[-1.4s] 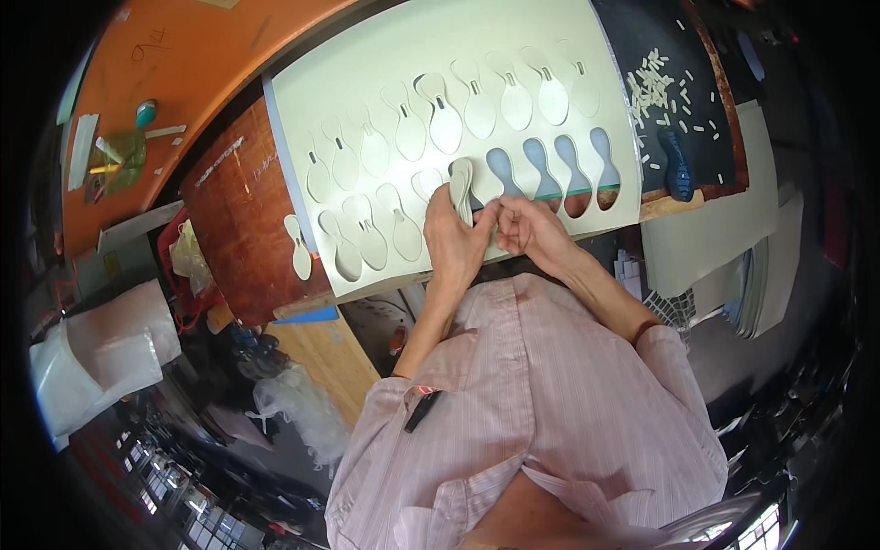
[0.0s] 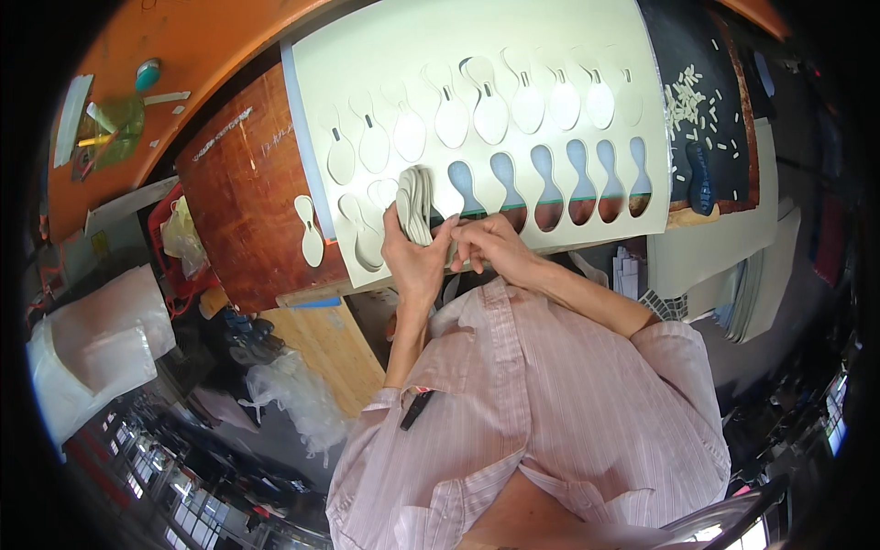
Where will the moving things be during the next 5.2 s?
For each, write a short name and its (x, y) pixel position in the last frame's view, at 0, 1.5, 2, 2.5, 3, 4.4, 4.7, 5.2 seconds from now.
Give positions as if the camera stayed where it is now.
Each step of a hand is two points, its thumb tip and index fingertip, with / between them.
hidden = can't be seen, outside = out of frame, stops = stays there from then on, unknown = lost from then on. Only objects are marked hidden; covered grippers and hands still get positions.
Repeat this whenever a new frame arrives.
large cream sheet with insole cutouts: (481, 117) (479, 99) (479, 99) (479, 99) (479, 109) (471, 112) stops
stack of cream insole cutouts: (415, 203) (417, 252) (442, 273) (439, 291) (387, 214) (335, 250) (361, 256) (379, 276)
left hand: (446, 216)/(412, 200) (436, 261)/(431, 229) (459, 292)/(458, 249) (448, 308)/(473, 278) (415, 224)/(389, 212) (359, 254)/(343, 228) (381, 262)/(375, 232) (396, 290)/(406, 254)
right hand: (453, 231)/(457, 257) (440, 253)/(429, 253) (463, 280)/(462, 280) (531, 239)/(531, 234) (426, 225)/(422, 237) (383, 237)/(374, 228) (388, 248)/(381, 243) (411, 256)/(416, 248)

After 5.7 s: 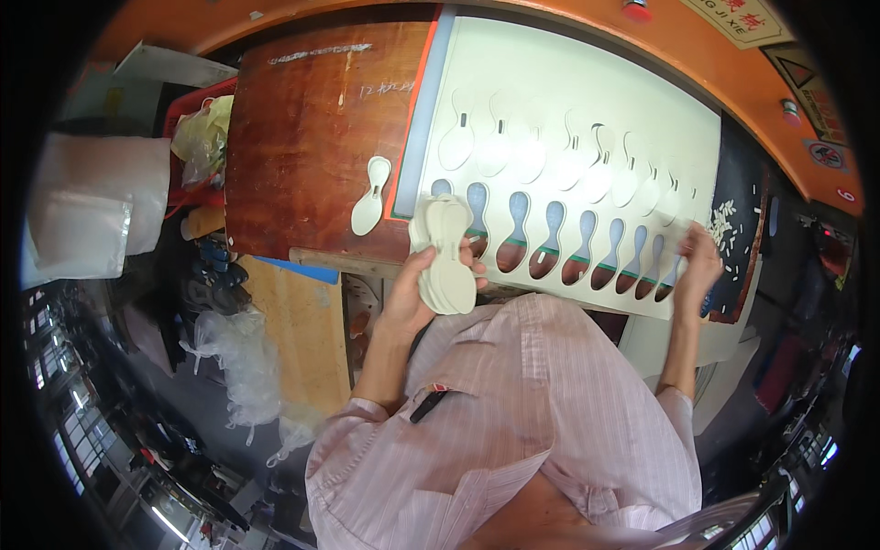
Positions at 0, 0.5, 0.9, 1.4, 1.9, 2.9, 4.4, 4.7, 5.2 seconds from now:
large cream sheet with insole cutouts: (575, 159) (575, 159) (575, 159) (575, 159) (588, 161) (592, 189) (621, 197) (624, 210) (620, 211)
stack of cream insole cutouts: (445, 253) (479, 303) (375, 213) (379, 186) (423, 193) stops
left hand: (431, 247)/(466, 239) (486, 302)/(498, 287) (396, 228)/(392, 225) (377, 204)/(359, 192) (400, 253)/(381, 240) (381, 242)/(380, 256) (666, 281)/(654, 255) (667, 272)/(651, 255) (670, 263)/(659, 264)
right hand: (699, 224)/(691, 218) (466, 272)/(460, 269) (478, 217)/(478, 192) (532, 244)/(531, 234) (672, 280)/(684, 280) (672, 266)/(667, 271) (679, 276)/(661, 268) (676, 275)/(658, 269) (672, 269)/(652, 260)

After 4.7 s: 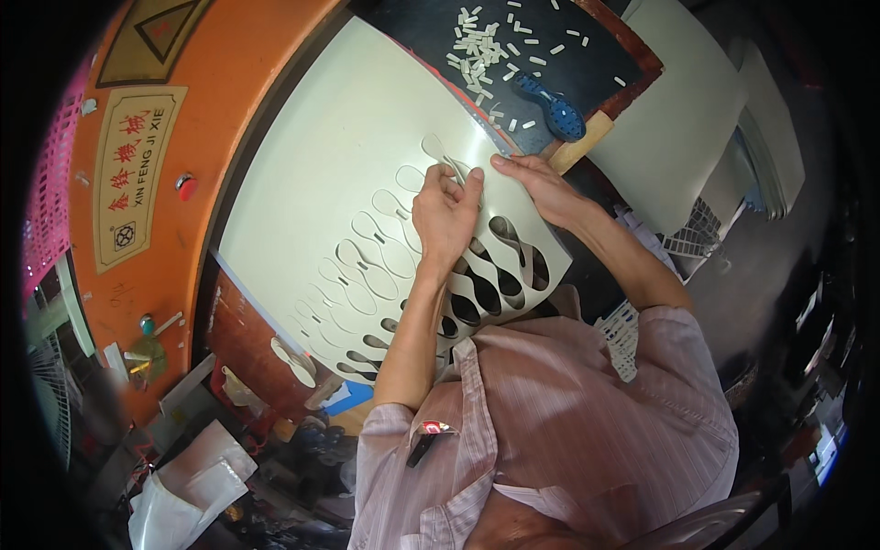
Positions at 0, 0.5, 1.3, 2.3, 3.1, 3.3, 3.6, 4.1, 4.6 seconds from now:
large cream sheet with insole cutouts: (378, 203) (377, 207) (372, 197) (358, 208) (356, 203) (350, 197) stops
stack of cream insole cutouts: (452, 166) (444, 168) (441, 150) (372, 204) (332, 239) (377, 206) (368, 207) (341, 258) (356, 294)
left hand: (479, 173)/(457, 179) (467, 167)/(459, 183) (459, 158)/(460, 170) (386, 201)/(393, 209) (352, 248)/(346, 235) (389, 219)/(377, 213) (376, 217)/(369, 217) (347, 263)/(350, 246) (360, 297)/(360, 272)
right hand: (494, 159)/(480, 176) (480, 165)/(469, 176) (483, 156)/(479, 160) (449, 192)/(461, 208) (423, 220)/(429, 226) (415, 213)/(426, 235) (415, 226)/(428, 243) (360, 264)/(344, 243) (406, 254)/(406, 252)

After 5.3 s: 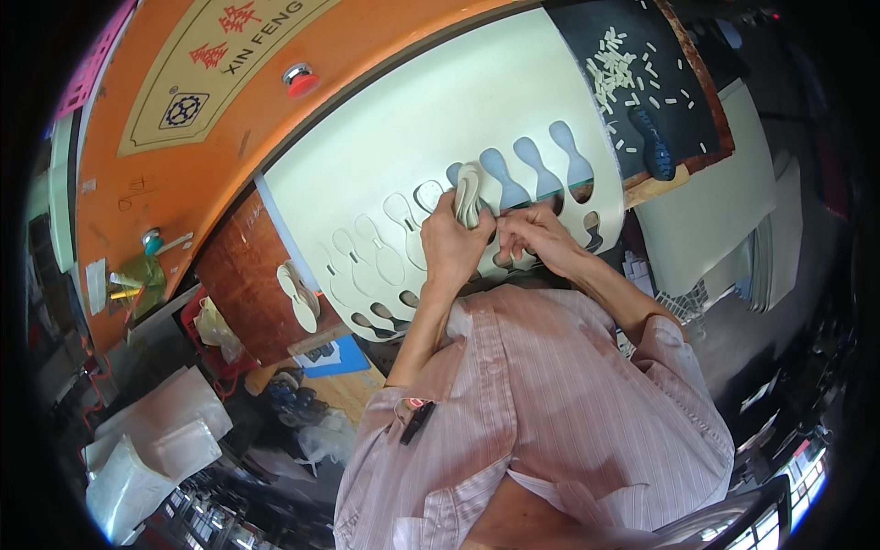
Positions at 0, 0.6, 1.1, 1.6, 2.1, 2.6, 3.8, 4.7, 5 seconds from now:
large cream sheet with insole cutouts: (440, 159) (440, 161) (438, 164) (436, 159) (434, 162) (432, 167) (417, 174) (421, 180) (428, 177)
stack of cream insole cutouts: (467, 194) (396, 253) (431, 209) (366, 243) (340, 270) (364, 247) (341, 303) (291, 298) (322, 271)
left hand: (486, 208)/(463, 196) (386, 256)/(398, 237) (452, 226)/(433, 230) (391, 245)/(391, 245) (365, 265)/(370, 259) (392, 255)/(377, 256) (363, 305)/(358, 285) (322, 289)/(321, 284) (349, 272)/(330, 272)
right hand: (501, 216)/(506, 241) (474, 249)/(476, 249) (469, 238)/(475, 260) (442, 260)/(448, 268) (445, 259)/(449, 258) (410, 259)/(416, 278) (400, 255)/(412, 259) (390, 291)/(392, 290) (363, 291)/(369, 299)

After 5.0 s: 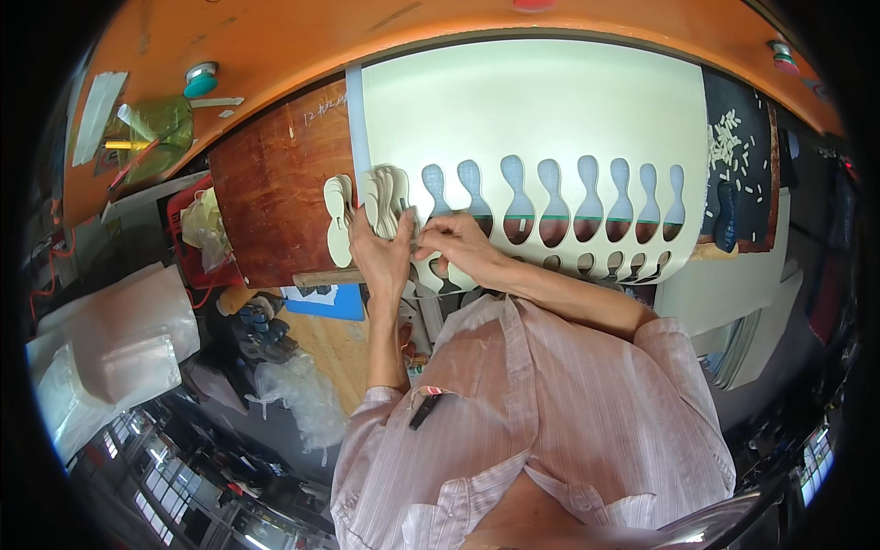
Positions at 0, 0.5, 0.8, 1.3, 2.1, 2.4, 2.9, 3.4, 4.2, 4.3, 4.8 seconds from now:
large cream sheet with insole cutouts: (542, 151) (538, 149) (536, 147) (544, 148) (565, 147) (543, 141) (528, 146) (533, 149) (537, 147) (538, 148) (553, 134)
stack of cream insole cutouts: (385, 201) (281, 238) (304, 217) (313, 219) (305, 235) stops
blue insole-shaped cutting die: (726, 216) (726, 216) (726, 216) (726, 216) (726, 216) (727, 215) (723, 202) (372, 143) (343, 143) (342, 138) (362, 223)
left hand: (411, 213)/(384, 205) (315, 228)/(313, 225) (324, 223)/(308, 220) (322, 241)/(310, 231) (361, 231)/(371, 247) (366, 237)/(376, 249) (380, 236)/(388, 239) (401, 241)/(408, 246) (408, 245)/(411, 245) (404, 237)/(406, 237) (396, 187)/(396, 183)
right hand: (421, 240)/(421, 250) (422, 253)/(421, 257) (430, 254)/(429, 255) (463, 253)/(460, 244) (676, 223)/(670, 235) (702, 223)/(726, 213) (695, 203)/(714, 189) (398, 164)/(416, 116) (398, 173)/(411, 121) (397, 169)/(415, 118) (742, 162)/(737, 150)

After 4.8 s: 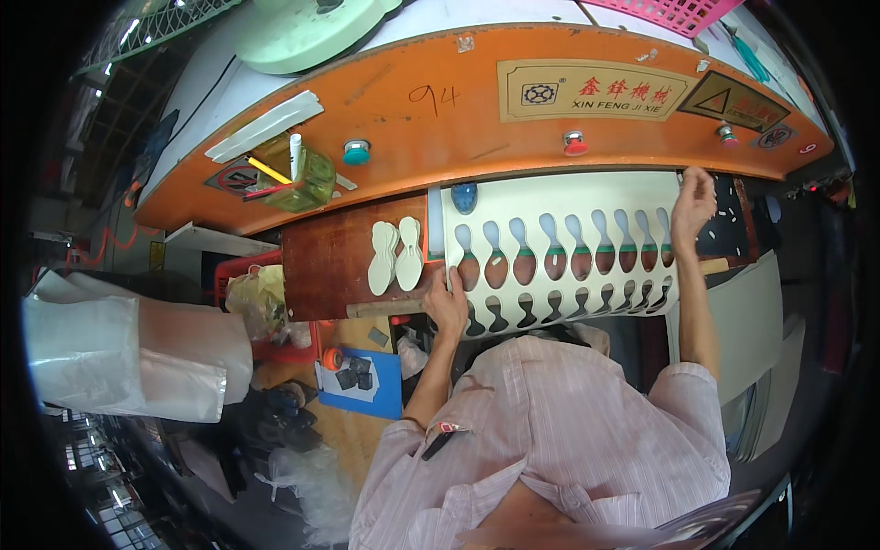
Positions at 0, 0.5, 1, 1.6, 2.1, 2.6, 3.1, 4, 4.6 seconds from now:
large cream sheet with insole cutouts: (567, 220) (574, 231) (577, 229) (569, 257) (557, 249) (557, 249) (557, 249) (584, 269) (604, 282)
blue insole-shaped cutting die: (463, 194) (463, 194) (463, 194) (463, 194) (459, 214) (486, 232) (485, 239) hidden hidden
reddish-brown wooden sliding table: (344, 258) (337, 256) (329, 262) (348, 278) (357, 258) (357, 258) (351, 275) (338, 281) (324, 275)
left hand: (453, 270)/(451, 271) (450, 254)/(448, 259) (450, 255)/(449, 265) (459, 303)/(448, 289) (457, 265)/(449, 247) (461, 290)/(448, 269) (448, 344)/(443, 337) (440, 284)/(438, 278) (439, 278)/(437, 274)
right hand: (688, 171)/(684, 169) (746, 176)/(738, 180) (568, 264)/(574, 255) (551, 287)/(555, 272) (464, 262)/(477, 231) (492, 281)/(503, 243) (498, 272)/(514, 238) (769, 257)/(765, 256) (622, 313)/(632, 300)

